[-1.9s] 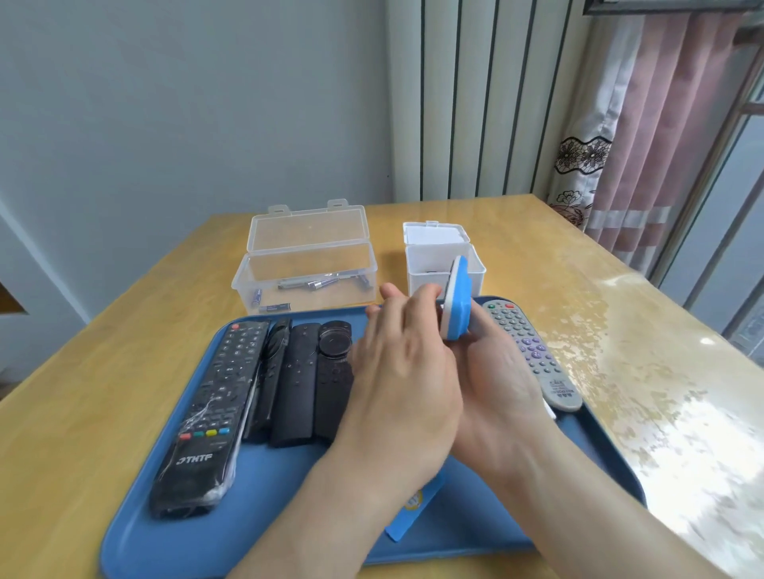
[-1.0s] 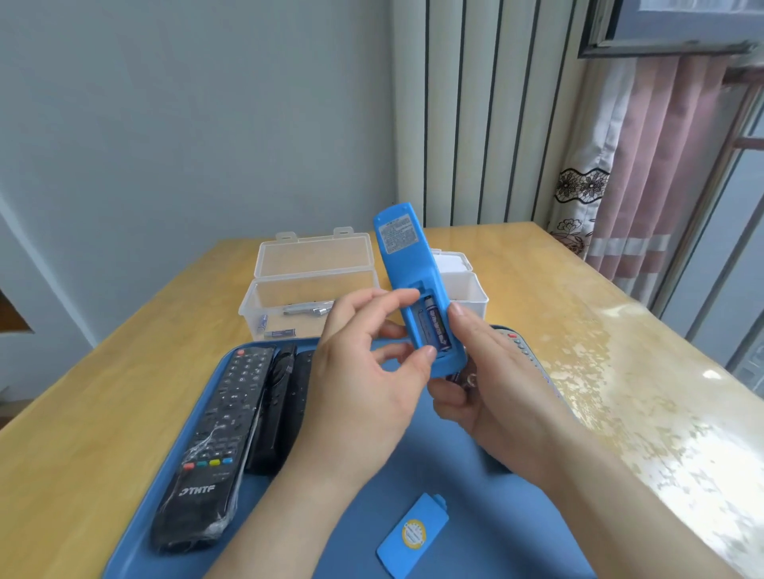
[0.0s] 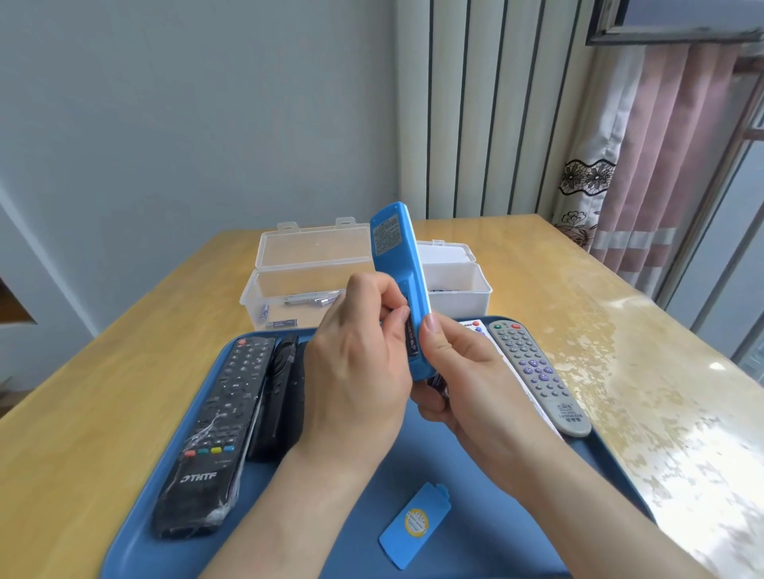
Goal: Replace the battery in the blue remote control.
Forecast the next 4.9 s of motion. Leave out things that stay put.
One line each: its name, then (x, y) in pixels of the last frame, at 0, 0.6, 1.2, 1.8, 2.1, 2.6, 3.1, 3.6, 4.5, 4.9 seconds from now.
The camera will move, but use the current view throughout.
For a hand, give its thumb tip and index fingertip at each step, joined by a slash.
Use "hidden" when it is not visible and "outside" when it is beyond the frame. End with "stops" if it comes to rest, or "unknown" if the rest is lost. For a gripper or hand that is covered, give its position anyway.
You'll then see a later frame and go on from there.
blue remote control: (403, 290) (439, 262) (417, 257) (421, 260) (414, 260) (436, 290) (437, 293) (489, 265) (468, 293) (449, 295)
purple AAA battery: (412, 335) (439, 303) (419, 304) (419, 304) (418, 309) (415, 317) (409, 327) (400, 307) hidden hidden
purple AAA battery: (437, 382) (454, 363) hidden hidden hidden hidden (453, 371) (499, 347) (469, 370) (453, 379)
purple AAA battery: (460, 373) (461, 368) hidden hidden hidden hidden (460, 377) (506, 353) (466, 353) (457, 368)
left hand: (400, 307)/(397, 301) (430, 311)/(422, 306) (424, 318)/(436, 293) (424, 318)/(424, 309) (426, 303)/(435, 297) (423, 308)/(428, 314) (410, 305)/(402, 298) (396, 276)/(403, 285) (474, 379)/(464, 348) (468, 384)/(448, 377)
right hand: (421, 316)/(400, 353) (449, 300)/(406, 303) (432, 311)/(398, 298) (431, 309)/(397, 312) (427, 313)/(392, 302) (436, 319)/(407, 341) (441, 317)/(409, 320) (499, 287)/(466, 289) (482, 302)/(430, 297) (473, 306)/(417, 318)

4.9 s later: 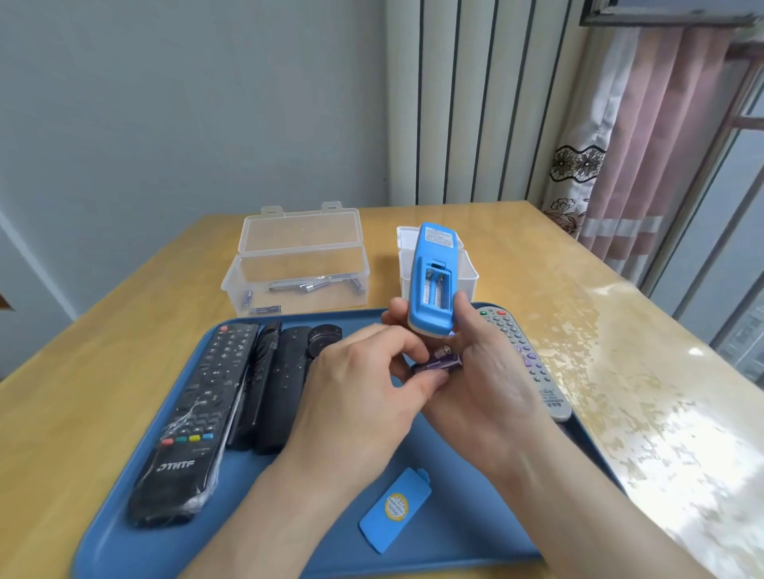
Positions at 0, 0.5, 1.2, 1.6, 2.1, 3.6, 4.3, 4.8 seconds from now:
blue remote control: (433, 281) (443, 250) (408, 258) (404, 263) (379, 270) (368, 331) (358, 322) (368, 311)
purple AAA battery: (436, 365) (414, 311) (366, 299) (381, 321) (372, 310) (376, 362) (374, 355) (374, 349)
purple AAA battery: (441, 353) (464, 361) (439, 370) (440, 371) (420, 382) (455, 302) (373, 342) (385, 343)
left hand: (450, 370)/(431, 363) (419, 321)/(419, 282) (368, 287)/(375, 261) (397, 315)/(391, 319) (376, 299)/(370, 283) (377, 326)/(366, 308) (366, 316)/(370, 302) (381, 314)/(372, 288)
right hand: (457, 292)/(400, 304) (455, 276)/(415, 288) (420, 291)/(378, 296) (419, 293)/(388, 308) (397, 304)/(358, 309) (422, 306)/(433, 280) (375, 341)/(379, 356) (371, 365)/(386, 336)

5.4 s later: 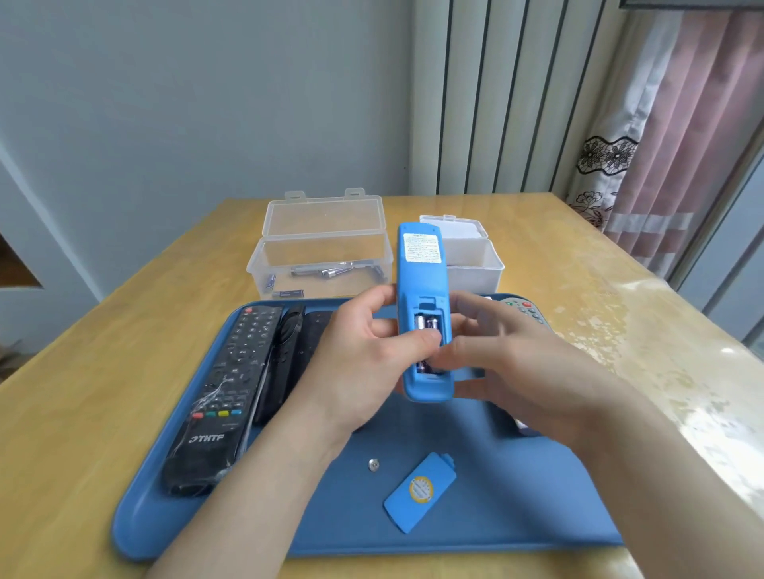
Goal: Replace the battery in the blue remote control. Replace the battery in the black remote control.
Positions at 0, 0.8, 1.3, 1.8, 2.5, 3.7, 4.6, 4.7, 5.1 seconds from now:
blue remote control: (424, 310) (462, 307) (437, 309) (437, 309) (428, 327) (449, 336) (450, 317) stops
blue battery cover: (420, 491) (447, 384) (436, 342) (440, 349) hidden hidden hidden hidden hidden
slim black remote control: hidden (347, 326) (347, 326) (347, 326) (347, 326) (360, 363) (416, 308) (412, 308) (414, 322)
black battery cover: hidden hidden hidden hidden hidden hidden (424, 340) (420, 343) (419, 360)
purple AAA battery: (421, 340) (456, 336) hidden hidden hidden hidden hidden hidden hidden
purple AAA battery: (434, 340) (470, 339) hidden hidden hidden hidden hidden hidden hidden
left hand: (435, 332)/(444, 299) (463, 395)/(468, 375) (447, 337)/(463, 294) (450, 340)/(448, 286) (418, 337)/(409, 375) (387, 367)/(355, 351) (401, 289)/(428, 309) (405, 286)/(428, 322) (406, 303)/(433, 322)
right hand: (425, 361)/(395, 319) (469, 278)/(426, 291) (457, 272)/(393, 290) (459, 267)/(394, 283) (435, 349)/(438, 319) (421, 371)/(425, 380) (416, 295)/(400, 290) (406, 302)/(399, 279) (403, 305)/(383, 296)

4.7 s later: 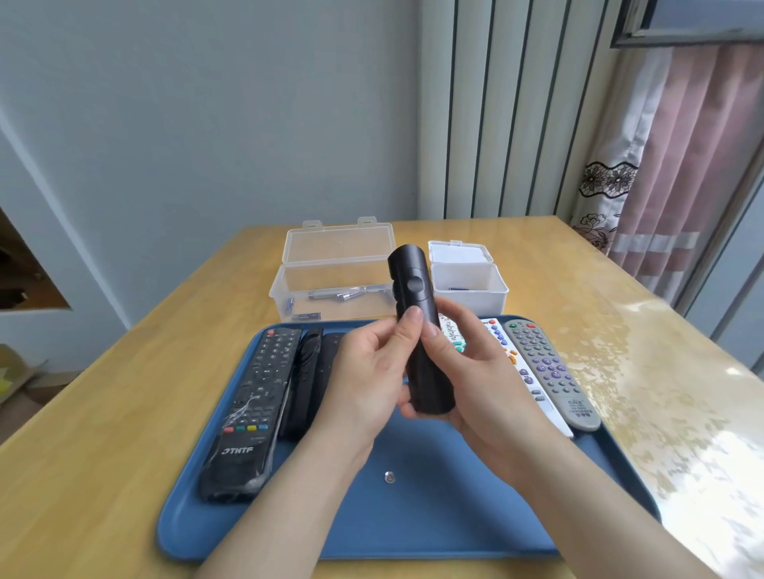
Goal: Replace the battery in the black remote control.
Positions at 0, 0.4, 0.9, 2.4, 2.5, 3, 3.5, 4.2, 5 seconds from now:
slim black remote control: (421, 331) (423, 343) (421, 348) (403, 349) (408, 342) (466, 315) (461, 329) (474, 326) (498, 316)
black battery cover: (429, 362) (428, 377) (425, 382) (413, 383) (417, 375) (451, 348) (433, 347) (466, 352) (482, 348)
left hand: (414, 310)/(436, 343) (415, 325)/(441, 342) (416, 317)/(448, 329) (406, 315)/(428, 327) (406, 307)/(431, 332) (454, 328)/(449, 353) (419, 347)/(430, 343) (471, 344)/(483, 392) (489, 385)/(457, 360)
right hand: (416, 324)/(409, 303) (413, 328)/(395, 319) (409, 329)/(391, 312) (395, 347)/(382, 307) (405, 324)/(383, 310) (451, 306)/(444, 294) (447, 318)/(454, 294) (477, 280)/(447, 307) (488, 284)/(474, 278)

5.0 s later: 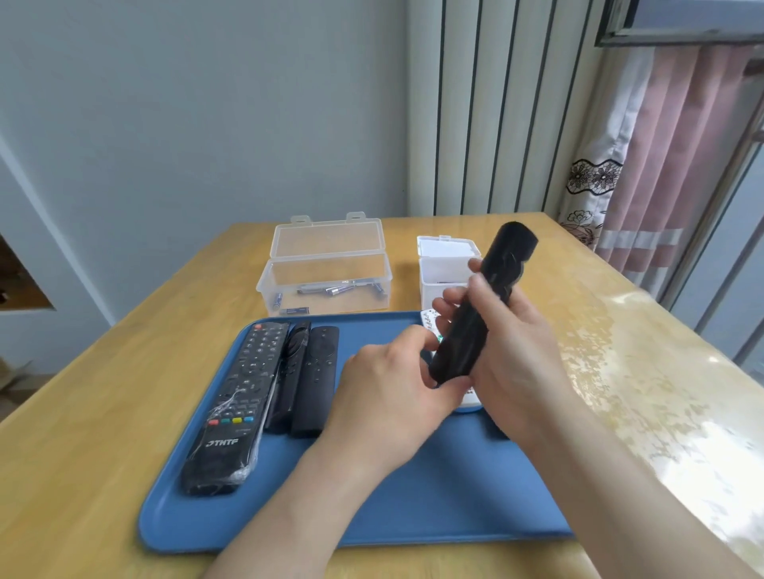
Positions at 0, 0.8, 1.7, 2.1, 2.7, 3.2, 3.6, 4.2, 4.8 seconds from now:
slim black remote control: (482, 303) (496, 310) (448, 350) (408, 294) (437, 291) (431, 286) (426, 296) (423, 300) (417, 299)
black battery cover: (467, 334) (483, 328) (371, 435) stops
purple and silver AAA battery: hidden hidden (440, 391) (403, 348) (422, 335) (423, 333) (422, 338) (429, 337) (417, 335)
purple and silver AAA battery: hidden hidden (455, 393) (414, 348) (430, 340) (434, 335) (432, 339) (440, 336) (429, 338)
left hand: (475, 373)/(444, 350) (430, 357)/(456, 329) (389, 320)/(413, 324) (407, 314)/(397, 297) (426, 338)/(431, 296) (424, 349)/(417, 312) (427, 352)/(418, 315) (439, 342)/(438, 305) (424, 334)/(425, 321)
right hand: (473, 273)/(460, 268) (522, 261)/(480, 282) (460, 295)/(417, 305) (416, 313)/(385, 325) (423, 330)/(395, 307) (437, 320)/(402, 312) (433, 316)/(399, 310) (438, 304)/(408, 316) (435, 295)/(383, 298)

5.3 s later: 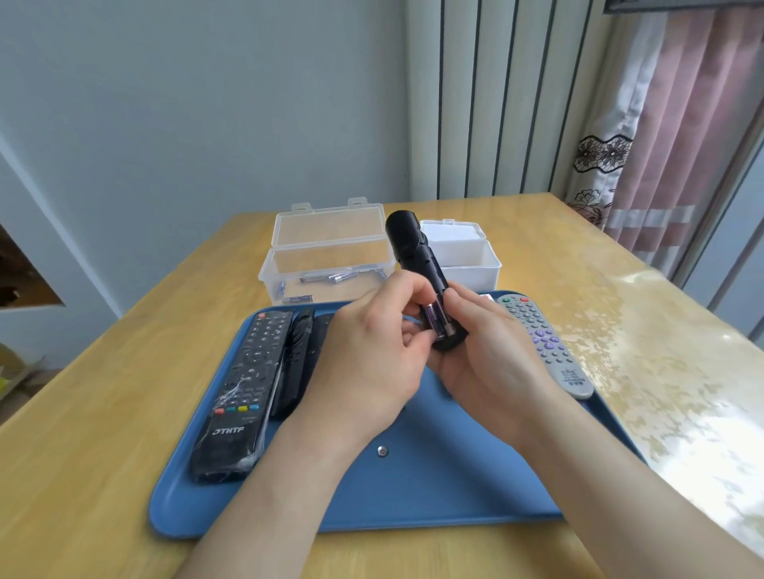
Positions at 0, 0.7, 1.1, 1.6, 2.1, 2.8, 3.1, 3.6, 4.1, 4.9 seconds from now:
slim black remote control: (425, 279) (420, 279) (427, 279) (429, 273) (409, 287) (435, 262) (475, 329) (447, 351) (446, 363) (488, 325)
purple and silver AAA battery: (432, 319) (427, 322) (434, 324) (435, 314) (411, 314) hidden hidden hidden hidden hidden
purple and silver AAA battery: (444, 318) (439, 322) (444, 320) (445, 314) (431, 334) (482, 283) (453, 261) (422, 285) (416, 294) hidden
left hand: (427, 331)/(438, 301) (435, 335)/(436, 306) (436, 335)/(437, 313) (439, 329)/(428, 304) (424, 313)/(407, 297) (344, 269)/(382, 236) (452, 310)/(451, 294) (418, 304)/(410, 282) (417, 301)/(402, 282) (412, 212)/(433, 216)
right hand: (441, 296)/(405, 290) (433, 300)/(399, 290) (440, 297)/(407, 291) (446, 294)/(408, 286) (427, 309)/(393, 293) (441, 291)/(445, 270) (451, 257)/(447, 283) (438, 279)/(406, 302) (436, 290)/(411, 318) (492, 266)/(460, 279)

